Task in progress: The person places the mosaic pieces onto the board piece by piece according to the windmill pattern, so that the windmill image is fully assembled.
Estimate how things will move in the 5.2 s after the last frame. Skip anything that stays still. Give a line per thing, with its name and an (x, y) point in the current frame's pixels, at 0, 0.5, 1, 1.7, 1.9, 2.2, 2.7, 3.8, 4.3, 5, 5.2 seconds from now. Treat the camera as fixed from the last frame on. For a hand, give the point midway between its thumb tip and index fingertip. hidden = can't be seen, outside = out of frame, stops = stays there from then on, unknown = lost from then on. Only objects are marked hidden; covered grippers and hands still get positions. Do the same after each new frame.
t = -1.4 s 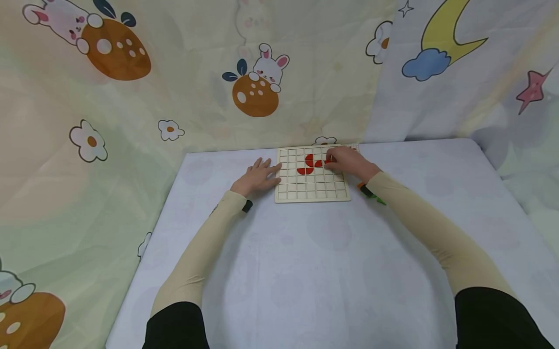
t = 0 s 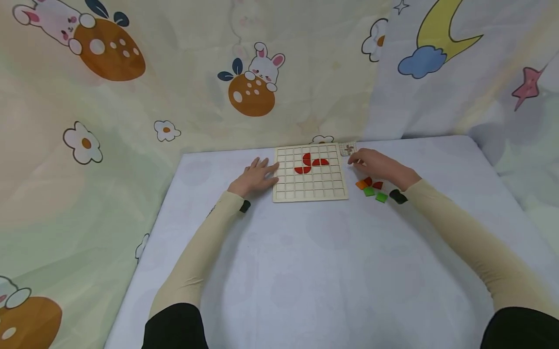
red quarter-circle tile: (368, 181) (367, 180) (364, 175) (339, 170) (327, 169) (318, 168) stops
right hand: (355, 166) (376, 182) (365, 178) (341, 174) (329, 176) (320, 174) (317, 173) (381, 182) (379, 176) (379, 183) (379, 183)

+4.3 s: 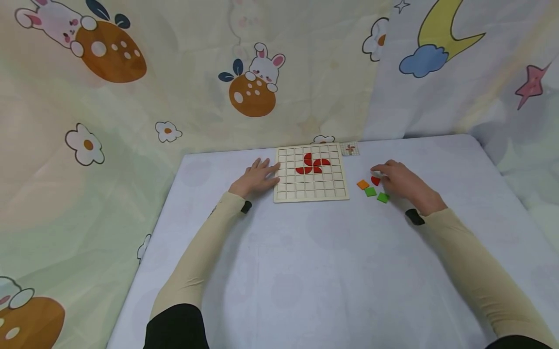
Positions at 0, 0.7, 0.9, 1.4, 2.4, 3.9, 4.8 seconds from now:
red quarter-circle tile: (376, 180) (373, 182) (373, 182) (336, 179) (317, 177) stops
green square tile: (370, 192) (370, 192) (370, 192) hidden hidden (365, 183) (308, 180)
right hand: (381, 176) (380, 183) (381, 183) (339, 181) (321, 182) (368, 190) (313, 185)

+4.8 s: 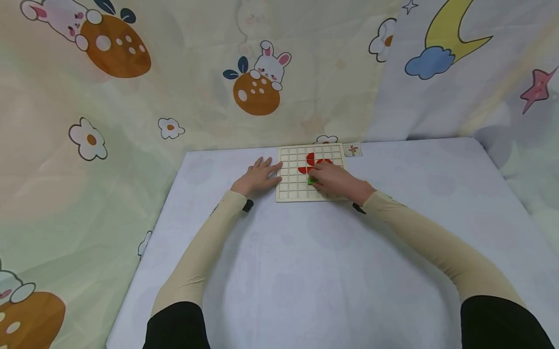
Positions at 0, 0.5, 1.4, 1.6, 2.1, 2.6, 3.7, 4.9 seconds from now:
orange square tile: hidden hidden hidden hidden (365, 186) (362, 183) (334, 182) (312, 186)
right hand: (316, 185) (315, 181) (341, 176) (356, 179) (369, 189) (365, 187) (336, 186) (315, 190)

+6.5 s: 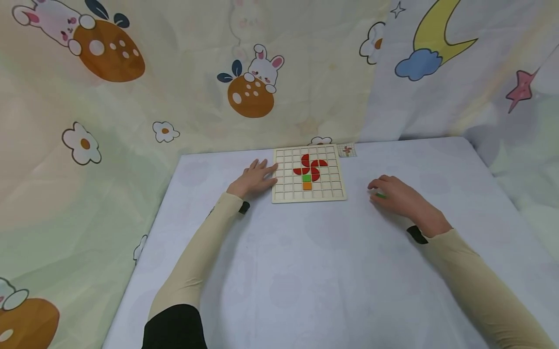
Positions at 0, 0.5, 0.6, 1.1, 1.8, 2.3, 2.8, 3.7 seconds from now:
green square tile: (381, 195) (379, 197) (379, 197) (360, 192) (312, 194) (308, 193) stops
right hand: (374, 195) (379, 202) (379, 202) (360, 198) (314, 198) (310, 198) stops

